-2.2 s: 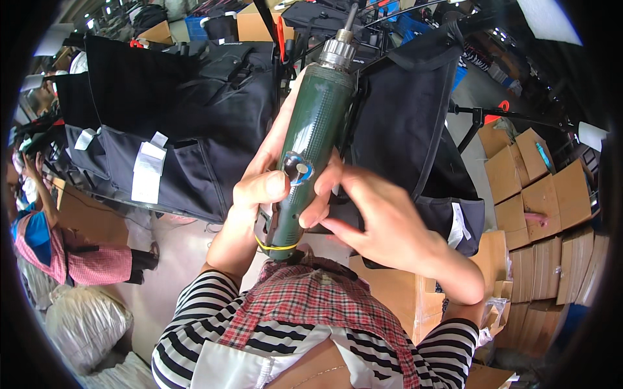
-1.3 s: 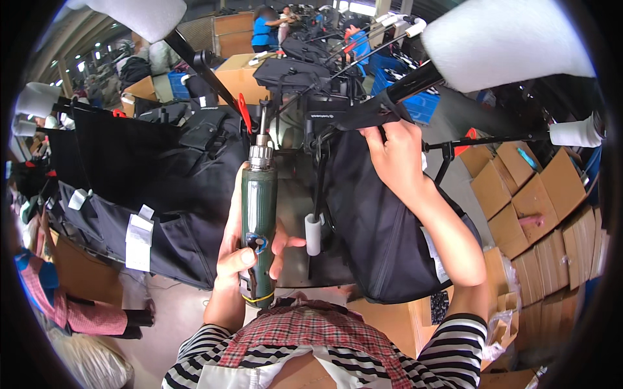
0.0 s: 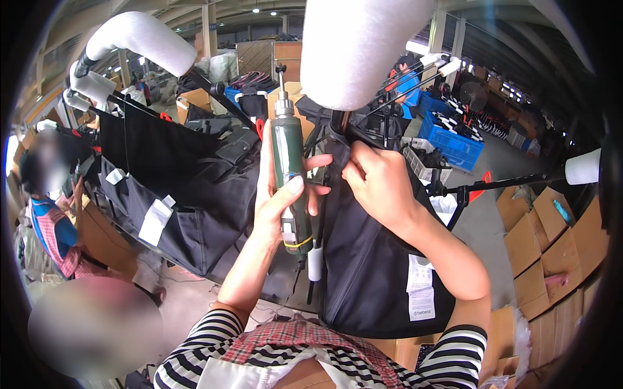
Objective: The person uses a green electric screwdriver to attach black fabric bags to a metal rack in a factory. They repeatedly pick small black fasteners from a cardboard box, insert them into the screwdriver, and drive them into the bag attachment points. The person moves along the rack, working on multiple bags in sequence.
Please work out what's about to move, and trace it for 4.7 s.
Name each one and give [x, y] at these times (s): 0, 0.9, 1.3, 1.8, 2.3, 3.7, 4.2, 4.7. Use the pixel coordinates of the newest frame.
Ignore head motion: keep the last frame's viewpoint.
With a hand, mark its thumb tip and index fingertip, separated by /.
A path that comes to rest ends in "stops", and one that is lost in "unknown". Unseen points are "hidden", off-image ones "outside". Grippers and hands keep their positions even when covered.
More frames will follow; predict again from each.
green electric screwdriver: [289, 167] [286, 234] [306, 246] [315, 249] [279, 286] [278, 320] [272, 322] [267, 296]
black stroller frame with fabric bag: [380, 229] [359, 227] [361, 231] [365, 230] [361, 224] [298, 211] [230, 195] [222, 200]
small black fastener: [280, 68] [318, 145] [342, 160] [342, 158] hidden hidden hidden hidden
left hand: [299, 182]/[268, 128] [298, 274]/[283, 190] [318, 285]/[305, 207] [324, 281]/[319, 210] [264, 306]/[292, 254] [282, 322]/[282, 311] [276, 323]/[272, 316] [273, 300]/[270, 288]
right hand: [346, 162]/[351, 160] [354, 160]/[345, 144] [351, 160]/[343, 139] [352, 160]/[345, 139] [465, 176]/[464, 169] [379, 185]/[361, 188] [305, 182]/[294, 185] [307, 186]/[304, 184]

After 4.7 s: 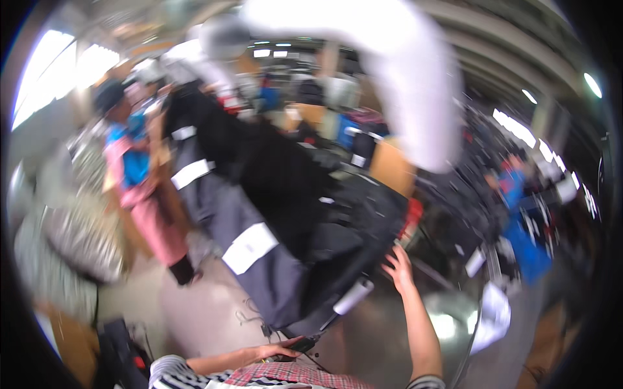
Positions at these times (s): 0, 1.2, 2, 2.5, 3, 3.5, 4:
green electric screwdriver: [297, 347] [324, 352] [302, 371] [300, 383] outside outside outside
black stroller frame with fabric bag: [302, 229] [288, 207] stops
black stroller frame with fabric bag: hidden [460, 213] [470, 257] [473, 294] [459, 302] stops
left hand: [301, 355]/[304, 339] [335, 350]/[336, 342] [303, 376]/[319, 371] [307, 386]/[317, 377] outside outside outside
right hand: [401, 250]/[397, 246] [484, 237]/[483, 243] [439, 327]/[445, 310] [411, 363]/[421, 350] unknown

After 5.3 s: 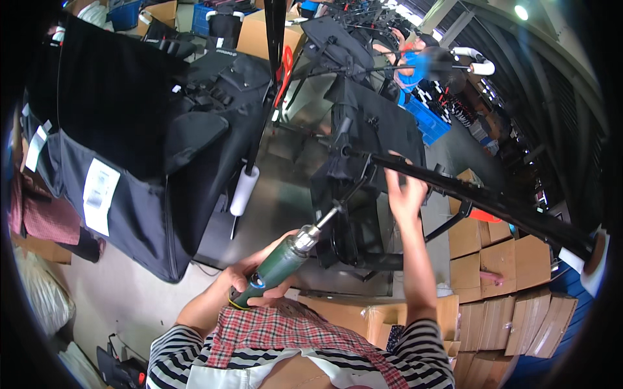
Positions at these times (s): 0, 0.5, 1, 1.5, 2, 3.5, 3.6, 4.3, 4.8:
green electric screwdriver: [279, 265] [253, 238] [307, 212] [304, 213] [300, 225] [284, 305] [275, 301] [283, 288] [334, 314]
black stroller frame with fabric bag: [375, 165] [375, 158] [377, 155] [383, 166] [428, 167] [397, 259] [408, 279] [440, 290] [440, 291]
small black fastener: [342, 205] [300, 162] [348, 136] [336, 127] [324, 123] [335, 176] [303, 171] [334, 158] [440, 202]
left hand: [240, 292]/[300, 235] [224, 267]/[271, 217] [292, 239]/[315, 184] [302, 239]/[303, 173] [298, 261]/[294, 179] [301, 357]/[284, 247] [282, 355]/[261, 243] [281, 341]/[273, 221] [326, 373]/[342, 244]
right hand: [385, 168]/[389, 158] [360, 98]/[363, 99] [351, 267]/[352, 261] [354, 119]/[352, 113] [440, 103]/[455, 68] [496, 162]/[492, 154] [475, 162]/[474, 150] [501, 180]/[505, 161] [480, 175]/[487, 155]

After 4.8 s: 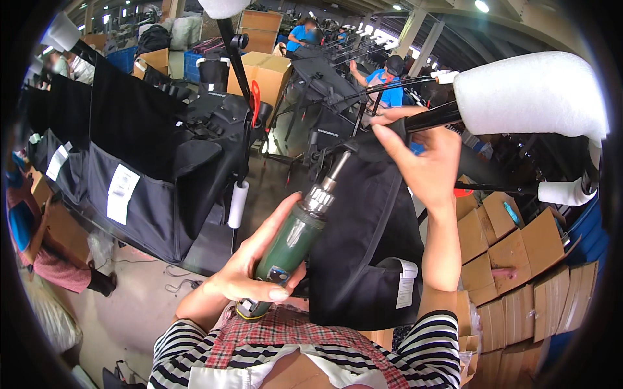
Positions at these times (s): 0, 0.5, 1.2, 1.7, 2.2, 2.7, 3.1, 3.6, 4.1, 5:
green electric screwdriver: [290, 245] [316, 243] [330, 249] [344, 254] [337, 283] [321, 291] [347, 303] [348, 288] [341, 286] [331, 300]
black stroller frame with fabric bag: [370, 214] [379, 218] [385, 221] [385, 219] [363, 221] [354, 204] [367, 221] stops
small black fastener: [350, 149] [390, 150] [393, 147] [396, 143] hidden hidden hidden hidden hidden hidden
small black fastener: hidden hidden hidden hidden hidden hidden hidden hidden [404, 325] [407, 230]
left hand: [286, 299]/[295, 197] [316, 302]/[326, 195] [343, 305]/[334, 195] [352, 300]/[348, 201] [329, 329]/[348, 239] [327, 330]/[336, 240] [347, 344]/[366, 261] [341, 329]/[346, 242] [348, 324]/[334, 242] [327, 348]/[349, 259]
right hand: [383, 128]/[384, 112] [403, 148]/[394, 122] [400, 147]/[392, 119] [400, 148]/[395, 117] [399, 137]/[406, 119] [407, 119]/[408, 109] [439, 177]/[447, 147] [428, 309]/[429, 307] [403, 327]/[407, 326] [406, 238]/[412, 224]

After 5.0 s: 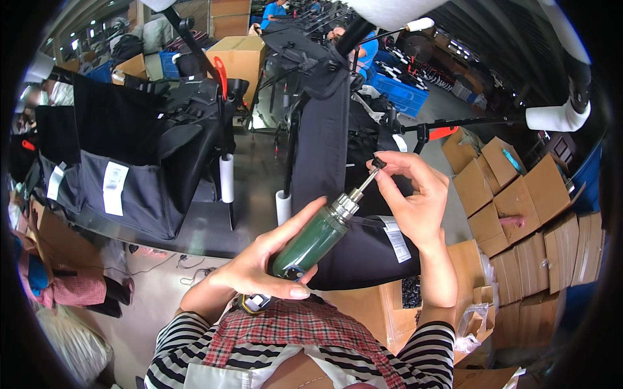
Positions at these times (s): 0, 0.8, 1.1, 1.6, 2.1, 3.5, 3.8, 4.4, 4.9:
green electric screwdriver: [308, 245] [242, 199] [223, 178] [229, 170] [238, 166] [275, 98] [267, 121] [290, 183] [303, 189]
black stroller frame with fabric bag: [341, 160] [341, 160] [341, 160] [341, 160] [351, 161] [353, 157] [347, 157] [347, 167] [349, 169]
small black fastener: [378, 163] [286, 76] [246, 59] [246, 77] [241, 71] [261, 1] [270, 18] [316, 96] [318, 90]
left hand: [310, 298]/[322, 202] [219, 265]/[249, 152] [204, 228]/[218, 132] [228, 198]/[227, 131] [253, 191]/[223, 126] [299, 108]/[245, 62] [296, 150]/[243, 87] [316, 222]/[284, 144] [318, 213]/[299, 144]
right hand: [379, 173]/[381, 156] [328, 186]/[335, 136] [277, 216]/[256, 195] [328, 119]/[333, 117] [323, 90]/[321, 77] [342, 86]/[364, 52] [322, 93]/[316, 79] [326, 95]/[316, 75] [330, 96]/[317, 75]

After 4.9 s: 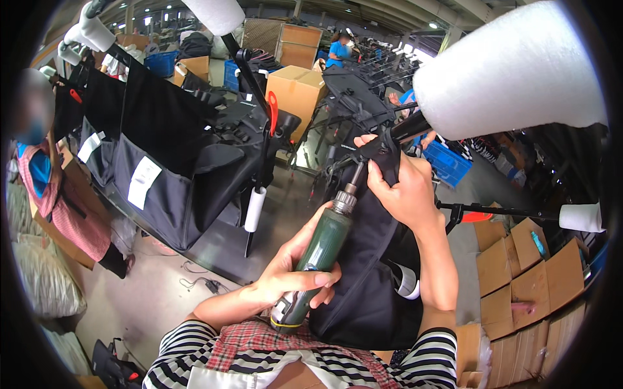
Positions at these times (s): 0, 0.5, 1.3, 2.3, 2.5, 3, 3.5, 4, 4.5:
green electric screwdriver: [321, 253] [265, 295] [381, 273] [393, 265] [392, 263] [403, 247] [404, 245] [406, 235] [408, 239]
black stroller frame with fabric bag: [375, 238] [378, 241] [370, 222] [403, 223] [405, 220] [404, 214] [404, 210] [406, 207] [407, 205]
left hand: [328, 281]/[331, 206] [260, 318]/[277, 281] [374, 309]/[395, 243] [372, 295]/[411, 244] [374, 292]/[411, 240] [391, 275]/[424, 222] [395, 273]/[425, 220] [400, 263]/[427, 211] [399, 265]/[428, 215]
right hand: [373, 166]/[366, 141] [449, 269]/[457, 263] [353, 287]/[363, 283] [519, 352]/[521, 345] [531, 368]/[532, 363] [447, 247]/[444, 251] [448, 234]/[451, 236] [451, 234]/[452, 235] [450, 229]/[448, 236]

